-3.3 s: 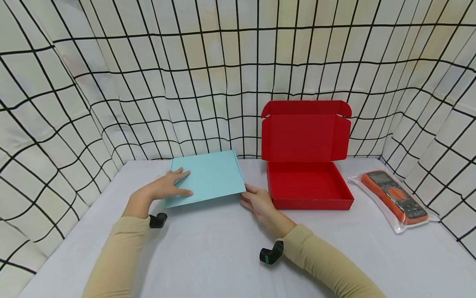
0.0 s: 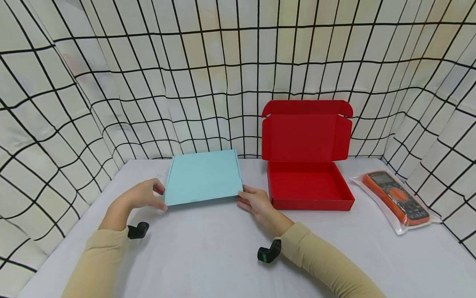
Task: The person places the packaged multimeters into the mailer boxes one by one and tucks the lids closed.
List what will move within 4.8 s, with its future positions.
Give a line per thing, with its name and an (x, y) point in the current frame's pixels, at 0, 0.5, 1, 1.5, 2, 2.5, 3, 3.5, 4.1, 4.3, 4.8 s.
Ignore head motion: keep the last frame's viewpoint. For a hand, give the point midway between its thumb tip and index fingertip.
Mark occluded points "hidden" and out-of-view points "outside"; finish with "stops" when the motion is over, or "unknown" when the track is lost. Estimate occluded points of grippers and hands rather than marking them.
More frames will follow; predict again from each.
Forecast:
left hand: (157, 201) (158, 202) (157, 198) (157, 201) (157, 200) (157, 201) (159, 198) (162, 180) (178, 177) stops

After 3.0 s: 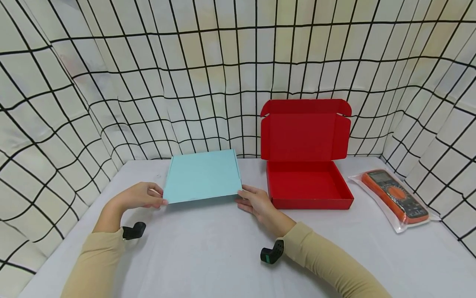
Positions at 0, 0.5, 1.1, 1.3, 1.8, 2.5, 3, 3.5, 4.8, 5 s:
left hand: (158, 199) (161, 181) (177, 177) (178, 176) (179, 179) (171, 185) (170, 186) (171, 186) stops
right hand: (232, 189) (232, 188) (233, 185) (232, 184) (232, 185) (231, 186) (230, 181) (221, 181) stops

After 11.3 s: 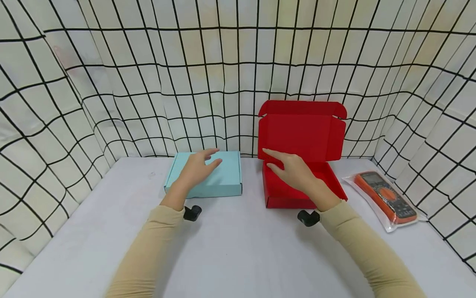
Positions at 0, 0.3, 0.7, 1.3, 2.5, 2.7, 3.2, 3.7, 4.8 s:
orange multimeter in plastic bag: (385, 197) (385, 197) (385, 197) (385, 197) (383, 196) (385, 197) (383, 196) (383, 195) (373, 181)
left hand: (212, 154) (231, 155) (246, 158) (257, 166) (258, 176) stops
right hand: (257, 158) (281, 150) (305, 148) (346, 154) (356, 180) (357, 180) (357, 181) (357, 179) (344, 171)

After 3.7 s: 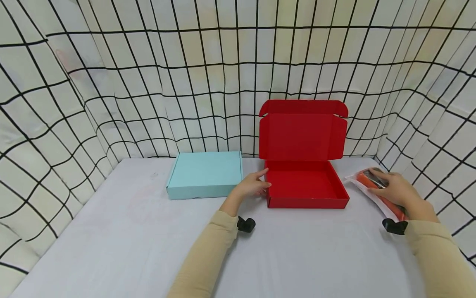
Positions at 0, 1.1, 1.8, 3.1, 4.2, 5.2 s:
orange multimeter in plastic bag: (385, 194) (374, 180) (349, 171) (313, 169) (302, 174) (300, 180)
right hand: (359, 178) (345, 170) (323, 166) (288, 171) (278, 177) (274, 183)

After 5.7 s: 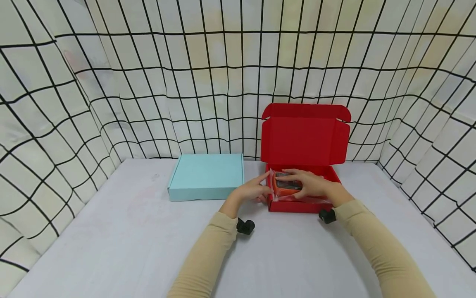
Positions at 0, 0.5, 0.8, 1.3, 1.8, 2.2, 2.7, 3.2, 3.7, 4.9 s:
left hand: (263, 180) (262, 180) (262, 180) (261, 178) (253, 157) (248, 153) (251, 151) (254, 152) (256, 155) (258, 162)
right hand: (276, 188) (280, 187) (290, 184) (308, 173) (331, 152) (340, 149) (336, 148) (337, 146) (335, 150) (331, 158)

